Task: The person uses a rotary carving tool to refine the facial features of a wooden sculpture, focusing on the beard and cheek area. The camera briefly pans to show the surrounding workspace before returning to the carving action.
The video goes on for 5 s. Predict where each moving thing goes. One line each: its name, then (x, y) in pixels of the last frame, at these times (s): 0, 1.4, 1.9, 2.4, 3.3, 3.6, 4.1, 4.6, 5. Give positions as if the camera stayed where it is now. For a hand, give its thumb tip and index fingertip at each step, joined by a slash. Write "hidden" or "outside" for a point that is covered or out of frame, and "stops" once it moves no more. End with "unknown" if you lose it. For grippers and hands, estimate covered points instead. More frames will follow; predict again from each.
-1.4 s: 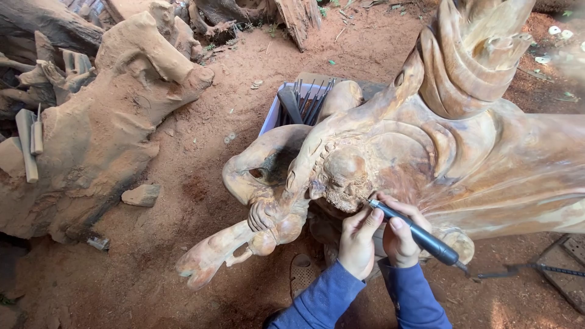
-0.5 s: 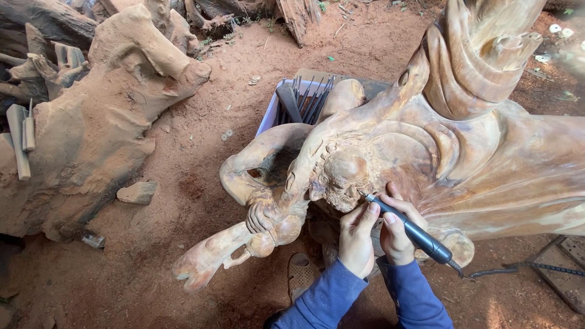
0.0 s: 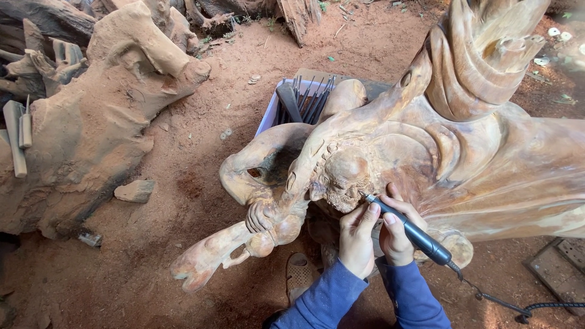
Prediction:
dark blue corded rotary carving tool: (412, 232) (415, 230) (417, 229) (417, 228) (419, 227) (419, 227) (421, 247) (362, 253) (363, 250)
left hand: (377, 205)/(385, 202) (378, 204)/(387, 202) (381, 205)/(389, 212) (380, 204)/(387, 199) (382, 204)/(390, 205) (383, 203)/(391, 205) (384, 215)/(393, 210) (347, 203)/(349, 219) (349, 203)/(347, 219)
right hand: (386, 216)/(387, 198) (388, 215)/(388, 198) (390, 215)/(389, 197) (390, 212)/(388, 196) (392, 213)/(390, 196) (392, 212)/(390, 196) (394, 231)/(394, 208) (338, 232)/(348, 212) (338, 229)/(349, 210)

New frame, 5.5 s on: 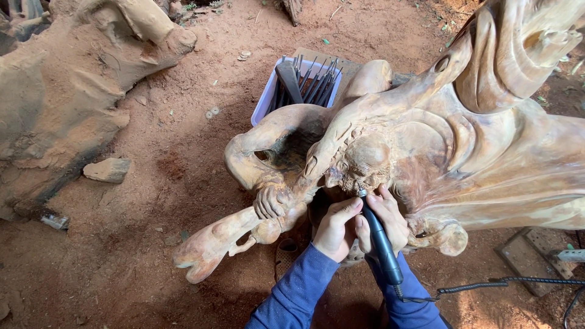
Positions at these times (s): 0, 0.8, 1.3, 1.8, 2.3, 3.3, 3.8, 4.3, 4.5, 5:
dark blue corded rotary carving tool: (380, 239) (430, 265) (420, 254) (397, 264) (431, 268) (438, 229) stops
left hand: (363, 194)/(367, 207) (392, 231)/(407, 219) (386, 201)/(397, 211) (368, 226)/(371, 228) (392, 229)/(404, 231) (406, 194)/(417, 202) (403, 192)/(415, 200) (398, 199)/(406, 198) (398, 198)/(404, 193) (402, 191)/(413, 199)
right hand: (356, 217)/(367, 199) (402, 236)/(404, 221) (383, 221)/(386, 207) (370, 228)/(375, 213) (404, 233)/(404, 221) (398, 200)/(394, 195) (396, 198)/(392, 193) (399, 199)/(395, 196) stops

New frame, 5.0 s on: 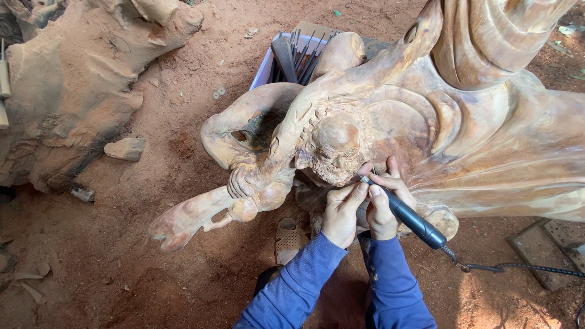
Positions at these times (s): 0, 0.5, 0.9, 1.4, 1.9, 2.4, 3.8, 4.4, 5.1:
dark blue corded rotary carving tool: (406, 214) (395, 226) (382, 229) (378, 230) stops
left hand: (370, 177)/(381, 185) (364, 187)/(372, 195) (360, 181)/(366, 199) (353, 187)/(355, 203) stops
right hand: (374, 185)/(372, 179) (364, 193)/(368, 182) (359, 195)/(364, 180) stops

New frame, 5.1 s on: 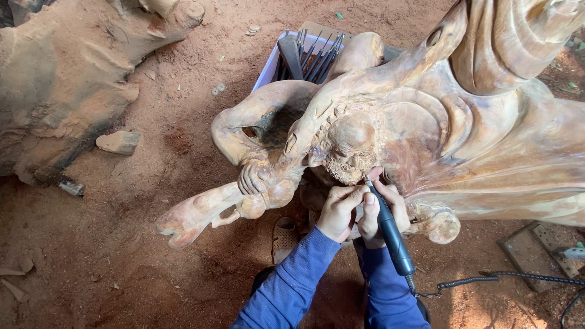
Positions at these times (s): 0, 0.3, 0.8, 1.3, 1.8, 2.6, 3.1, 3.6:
dark blue corded rotary carving tool: (390, 229) (392, 228) (388, 230) (388, 230) (389, 229) (405, 224) (415, 222) (414, 220)
left hand: (367, 185)/(368, 202) (368, 185)/(370, 200) (363, 189)/(364, 203) (367, 183)/(366, 202) (366, 186)/(366, 202) (377, 182)/(385, 196) (385, 183)/(393, 195) (384, 181)/(393, 190)
right hand: (372, 192)/(376, 180) (372, 192)/(376, 180) (369, 192)/(375, 182) (368, 192)/(373, 181) (370, 191)/(374, 181) (379, 189)/(380, 180) (388, 189)/(386, 181) (387, 189)/(385, 180)

